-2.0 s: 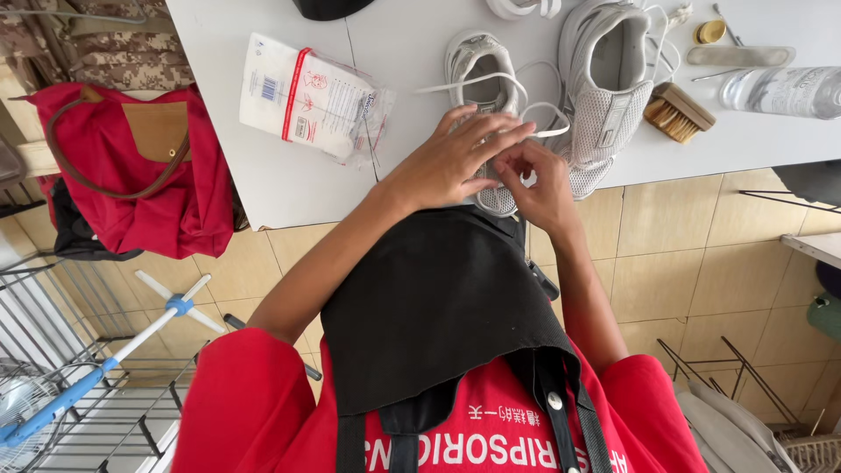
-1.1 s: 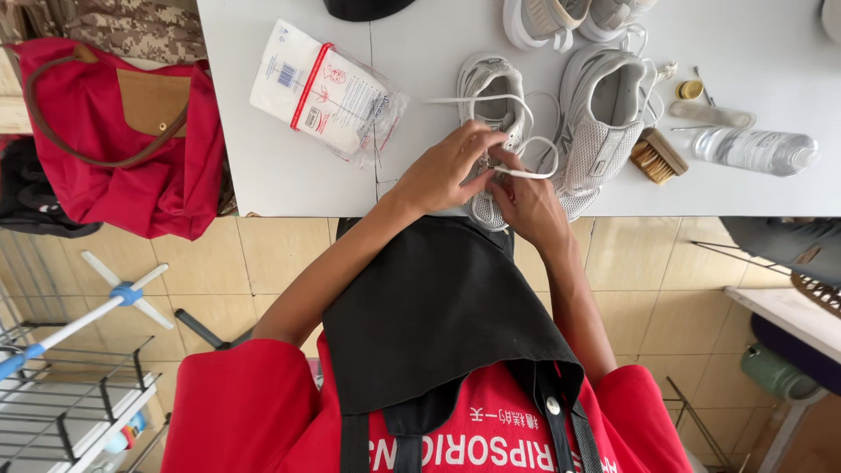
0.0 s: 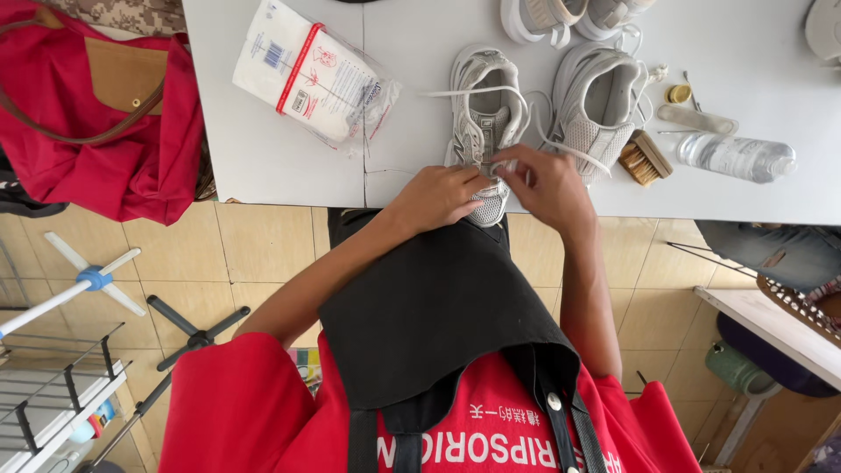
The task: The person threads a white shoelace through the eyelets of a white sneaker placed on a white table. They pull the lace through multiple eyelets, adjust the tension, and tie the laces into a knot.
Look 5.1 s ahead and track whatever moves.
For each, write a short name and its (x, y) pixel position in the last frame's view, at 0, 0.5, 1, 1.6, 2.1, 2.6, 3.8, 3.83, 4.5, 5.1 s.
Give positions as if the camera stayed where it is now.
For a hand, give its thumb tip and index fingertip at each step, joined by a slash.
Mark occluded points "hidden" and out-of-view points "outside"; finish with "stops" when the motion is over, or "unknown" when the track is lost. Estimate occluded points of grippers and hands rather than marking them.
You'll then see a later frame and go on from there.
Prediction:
white shoelace: (506, 158) (492, 169) (499, 168) (499, 192) (488, 196) (492, 281) (521, 161) (520, 159) (505, 157) (490, 169)
white mesh sneaker: (485, 131) (490, 134) (491, 137) (489, 134) (485, 154) (485, 154) (492, 167) (491, 164) (484, 143) (483, 138)
left hand: (482, 202)/(484, 186) (468, 192)/(461, 184) (476, 206)/(496, 162) (476, 202)/(487, 192) (447, 195)/(457, 193) (499, 285)/(513, 295) (488, 171)/(491, 127) (484, 180)/(486, 147) (485, 203)/(482, 190) (485, 219)/(481, 218)
right hand: (498, 173)/(494, 158) (484, 189)/(483, 182) (493, 193)/(498, 188) (489, 241)/(490, 240) (496, 119)/(503, 101) (521, 299)/(518, 311) (574, 134)/(586, 92) (567, 144)/(574, 116) (549, 148)/(547, 125) (476, 213)/(492, 176)

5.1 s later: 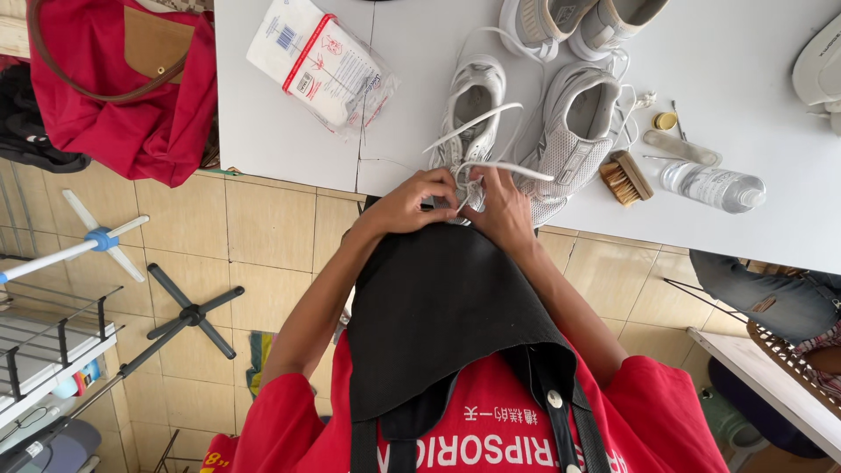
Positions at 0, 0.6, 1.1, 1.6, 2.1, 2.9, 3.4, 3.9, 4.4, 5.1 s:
white shoelace: (473, 168) (477, 167) (475, 169) (473, 176) (464, 173) (463, 172) (464, 184) (462, 179) (497, 169) (472, 182)
left hand: (460, 213)/(457, 212) (457, 200)/(459, 171) (453, 200)/(457, 182) (451, 194)/(451, 187) (447, 188)/(444, 188) (444, 190)/(435, 189) (426, 198)/(417, 189) (447, 222)/(468, 155) (443, 218)/(467, 166) (460, 213)/(469, 167)
right hand: (458, 210)/(476, 176) (479, 199)/(480, 205) (469, 192)/(481, 194) (484, 195)/(494, 208) (477, 191)/(470, 180) (472, 185)/(475, 184) (503, 188)/(511, 193) (458, 181)/(472, 184) (552, 166)/(558, 162) (475, 182)/(475, 180)

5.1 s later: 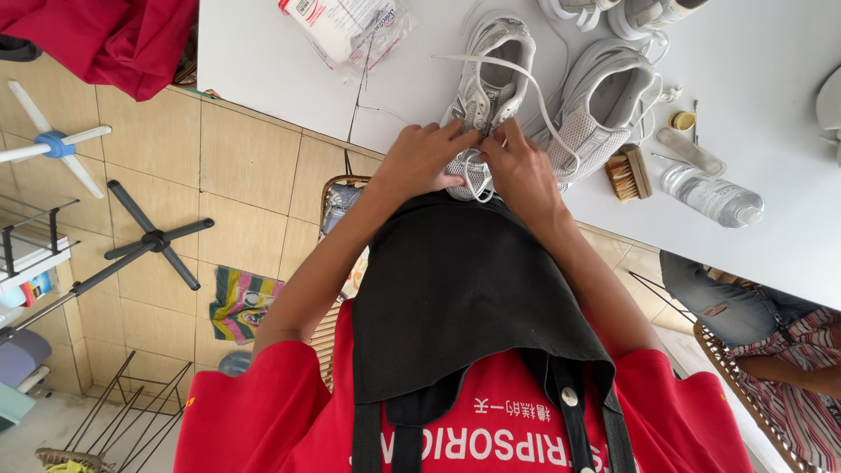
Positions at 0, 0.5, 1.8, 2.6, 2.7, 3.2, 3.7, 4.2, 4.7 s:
white shoelace: (481, 151) (481, 154) (514, 172) (609, 364) (684, 431) hidden hidden hidden (642, 206)
white mesh sneaker: (489, 105) (489, 107) (481, 141) stops
left hand: (462, 182)/(481, 134) (460, 174)/(477, 138) (494, 208)/(490, 204) (722, 413)/(761, 415) outside unknown
right hand: (485, 153)/(485, 150) (509, 155)/(507, 161) (495, 196)/(497, 189) (732, 375)/(700, 357) outside/(805, 425) unknown

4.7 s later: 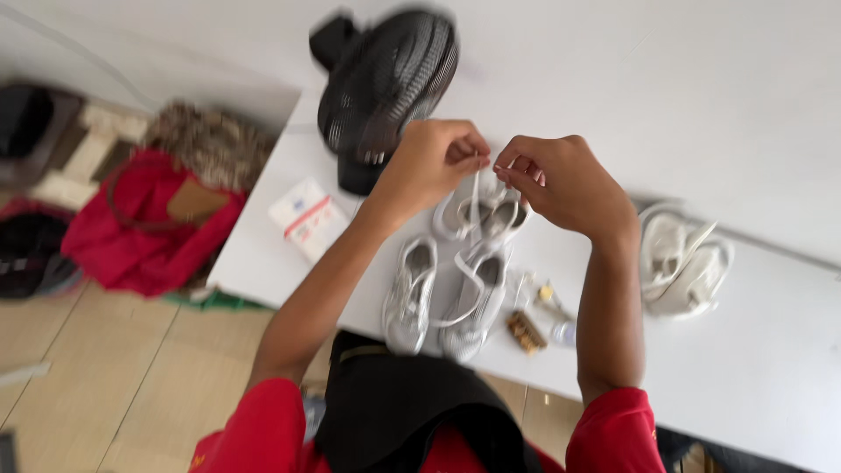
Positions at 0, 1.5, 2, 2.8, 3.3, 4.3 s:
white shoelace: (473, 236) (425, 284) (422, 283) (420, 287) (411, 279) (419, 264)
white mesh sneaker: (410, 296) (417, 256) (416, 258) (411, 266) (404, 267) (412, 262)
left hand: (486, 164)/(486, 155) (416, 304)/(407, 289) (410, 296)/(406, 294) (417, 306)/(408, 309) (413, 314)/(410, 319) (417, 304)/(405, 287)
right hand: (510, 173)/(505, 178) (423, 318)/(420, 313) (418, 284)/(431, 277) (423, 284)/(426, 278) (412, 274)/(416, 274) (418, 228)/(423, 232)

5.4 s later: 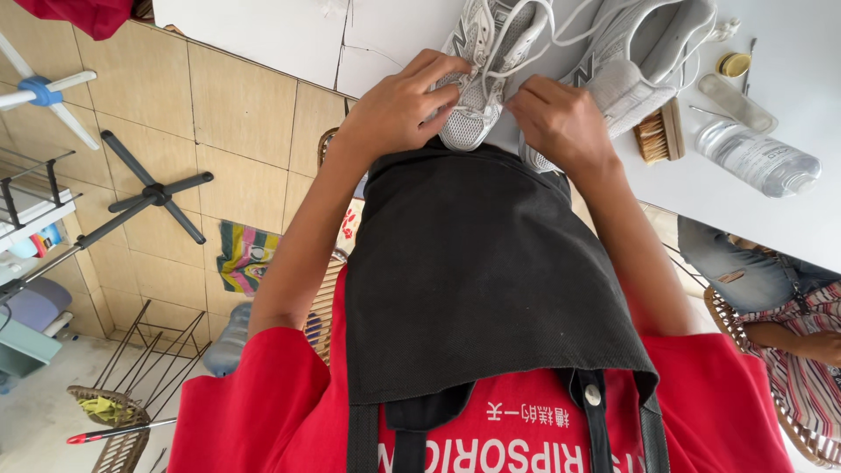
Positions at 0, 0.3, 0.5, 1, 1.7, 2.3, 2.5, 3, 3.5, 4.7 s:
white shoelace: (491, 74) (491, 76) (483, 82) (471, 87) (485, 77) (480, 70) (477, 70) (508, 63) (491, 118) outside
white mesh sneaker: (486, 63) (487, 64) (484, 61) (479, 65) (482, 58) (486, 54) (485, 53) (485, 50) stops
left hand: (457, 106)/(446, 104) (464, 102)/(453, 98) (448, 92)/(429, 103) (454, 110)/(464, 77) (458, 124)/(477, 72) (445, 133)/(459, 76) (449, 136)/(455, 79) (449, 125)/(469, 74) (461, 148)/(454, 150) unknown
right hand: (509, 99)/(519, 111) (498, 106)/(490, 112) (506, 88)/(506, 106) (481, 70)/(489, 40) (486, 79)/(501, 65) (462, 85)/(480, 79) (462, 90)/(468, 82) (473, 126)/(492, 137) (504, 113)/(527, 72) outside

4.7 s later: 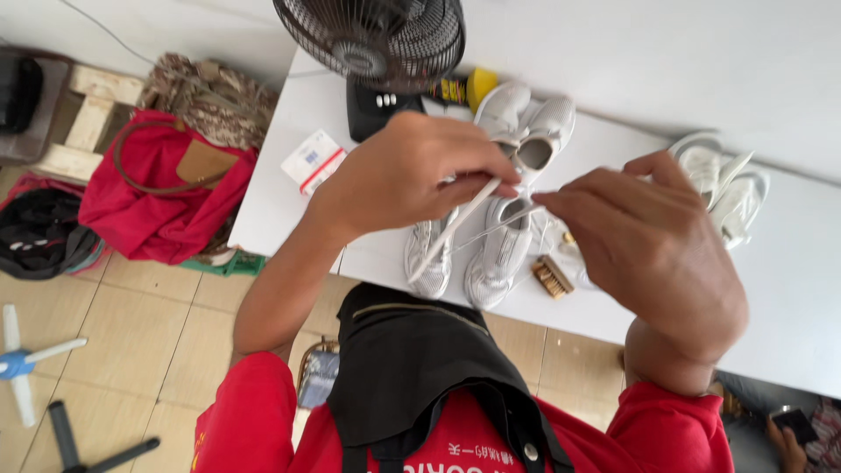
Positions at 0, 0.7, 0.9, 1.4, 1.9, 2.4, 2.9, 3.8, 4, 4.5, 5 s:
white shoelace: (470, 213) (588, 92) (597, 61) (555, 73) (447, 225) (442, 250) (440, 243) (436, 244) (435, 235) (433, 252) (432, 258)
white mesh sneaker: (431, 247) (431, 247) (431, 247) (431, 247) (434, 224) (434, 238) (428, 238) (427, 245) stops
left hand: (503, 178)/(515, 186) (642, 4)/outside outside (581, 3)/outside (434, 237)/(435, 217) (434, 276)/(429, 254) (444, 279)/(433, 262) (430, 267)/(423, 256) (418, 258)/(416, 262) (425, 271)/(417, 262) (423, 262)/(416, 259)
right hand: (555, 199)/(542, 203) outside outside outside (469, 226)/(461, 212) (440, 259)/(445, 263) (443, 238)/(437, 223) (430, 216)/(433, 217) (429, 221)/(429, 217) (437, 255)/(436, 255) (441, 264)/(444, 264)

